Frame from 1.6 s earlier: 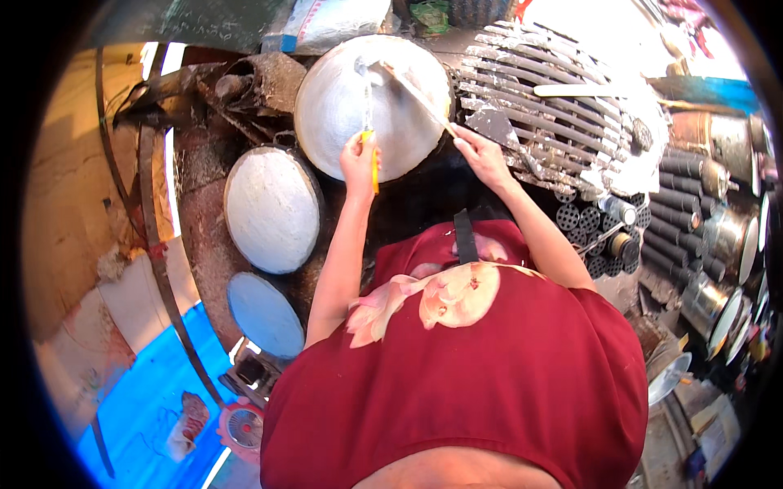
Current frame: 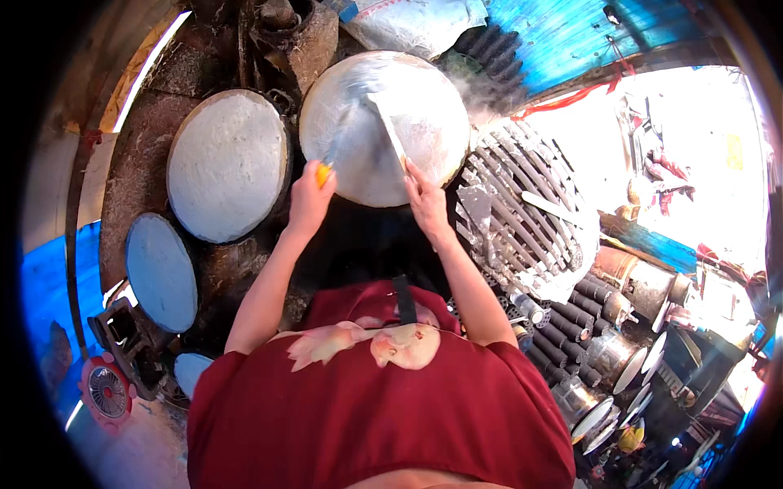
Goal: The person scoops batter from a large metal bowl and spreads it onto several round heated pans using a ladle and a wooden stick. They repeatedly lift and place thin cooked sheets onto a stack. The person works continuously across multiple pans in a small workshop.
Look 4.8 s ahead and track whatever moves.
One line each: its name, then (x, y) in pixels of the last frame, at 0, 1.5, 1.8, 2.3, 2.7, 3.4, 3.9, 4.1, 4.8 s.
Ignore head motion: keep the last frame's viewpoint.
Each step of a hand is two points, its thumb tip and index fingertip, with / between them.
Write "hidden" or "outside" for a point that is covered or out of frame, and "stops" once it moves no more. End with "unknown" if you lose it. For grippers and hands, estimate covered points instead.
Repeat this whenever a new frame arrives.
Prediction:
metal ladle with yellow handle: (341, 130) (320, 167) (326, 191) (336, 205) (343, 217) (299, 226) (244, 250) (261, 245) (255, 273)
long flat wooden spreading stick: (395, 142) (395, 131) (399, 125) (431, 119) (391, 130) (411, 173) (344, 203) (327, 201) (391, 223)
left hand: (330, 174)/(318, 163) (321, 222)/(311, 221) (329, 245)/(317, 244) (337, 260)/(327, 258) (346, 273)/(337, 271) (312, 285)/(308, 282) (282, 285)/(280, 293) (291, 288)/(292, 291) (303, 330)/(316, 330)
right hand: (415, 180)/(418, 164) (430, 154)/(422, 138) (447, 155)/(435, 139) (463, 135)/(449, 126) (438, 132)/(423, 126) (418, 208)/(413, 181) (340, 226)/(341, 207) (333, 229)/(334, 210) (386, 241)/(387, 223)

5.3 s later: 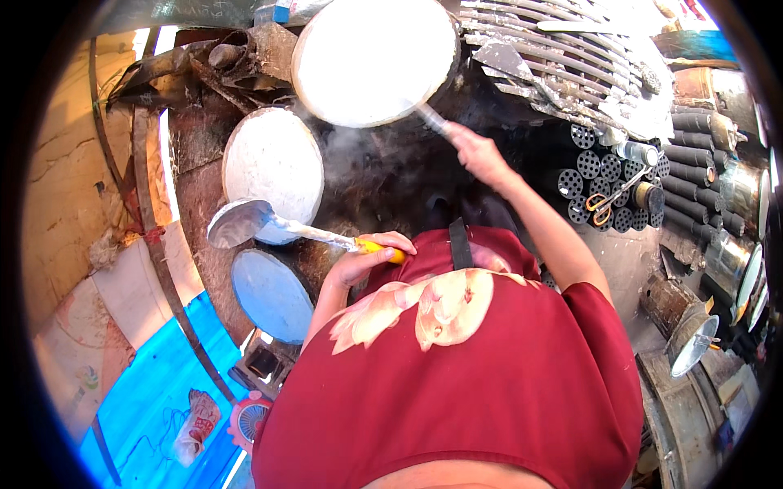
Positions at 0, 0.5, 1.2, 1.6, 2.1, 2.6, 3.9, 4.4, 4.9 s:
metal ladle with yellow handle: (302, 231) (297, 227) (317, 166) (358, 154) (333, 130) (342, 100) (331, 157) (357, 225) (488, 343)
long flat wooden spreading stick: (433, 120) (435, 63) (457, 64) (435, 94) (441, 82) (443, 119) (413, 41) (359, 104) (411, 284)
left hand: (394, 256)/(410, 253) (386, 234)/(400, 229) (369, 202)/(369, 186) (360, 189)/(380, 184) (336, 153)/(354, 149) (349, 123)/(355, 126) (356, 181)/(372, 164) (394, 237)/(399, 213) (510, 336)/(503, 320)
right hand: (451, 139)/(444, 125) (463, 92)/(456, 70) (458, 74)/(456, 61) (449, 103)/(448, 89) (458, 95)/(453, 81) (463, 147)/(456, 133) (462, 56)/(451, 52) (402, 80)/(391, 86) (414, 235)/(418, 244)

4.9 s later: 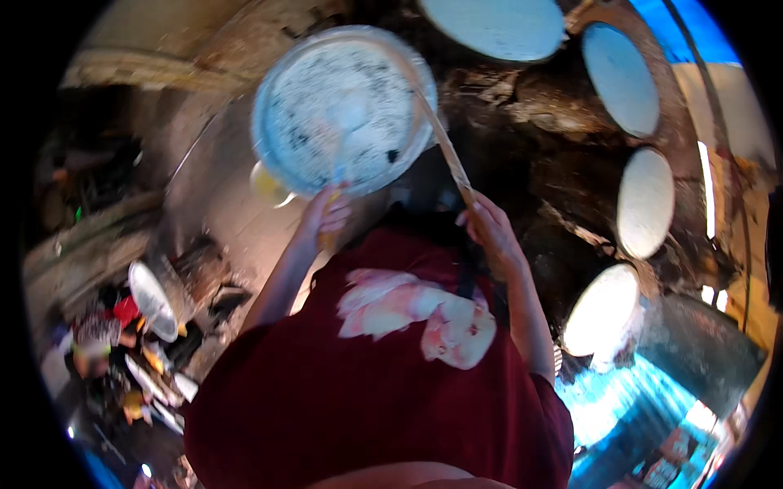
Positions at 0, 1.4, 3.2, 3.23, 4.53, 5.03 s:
metal ladle with yellow handle: (340, 161) (336, 160) (319, 186) (313, 180) hidden hidden
long flat wooden spreading stick: (449, 153) (511, 51) (376, 190) (374, 192) (310, 169) (312, 171)
left hand: (332, 187)/(349, 190) (326, 191)/(343, 187) (303, 196)/(321, 194) (294, 201)/(309, 198) (298, 190)/(306, 194) (302, 202)/(308, 208)
right hand: (478, 204)/(467, 190) (511, 86)/(518, 74) (395, 195)/(386, 191) (391, 199)/(382, 194) (444, 289)/(453, 284) (445, 289)/(452, 282)

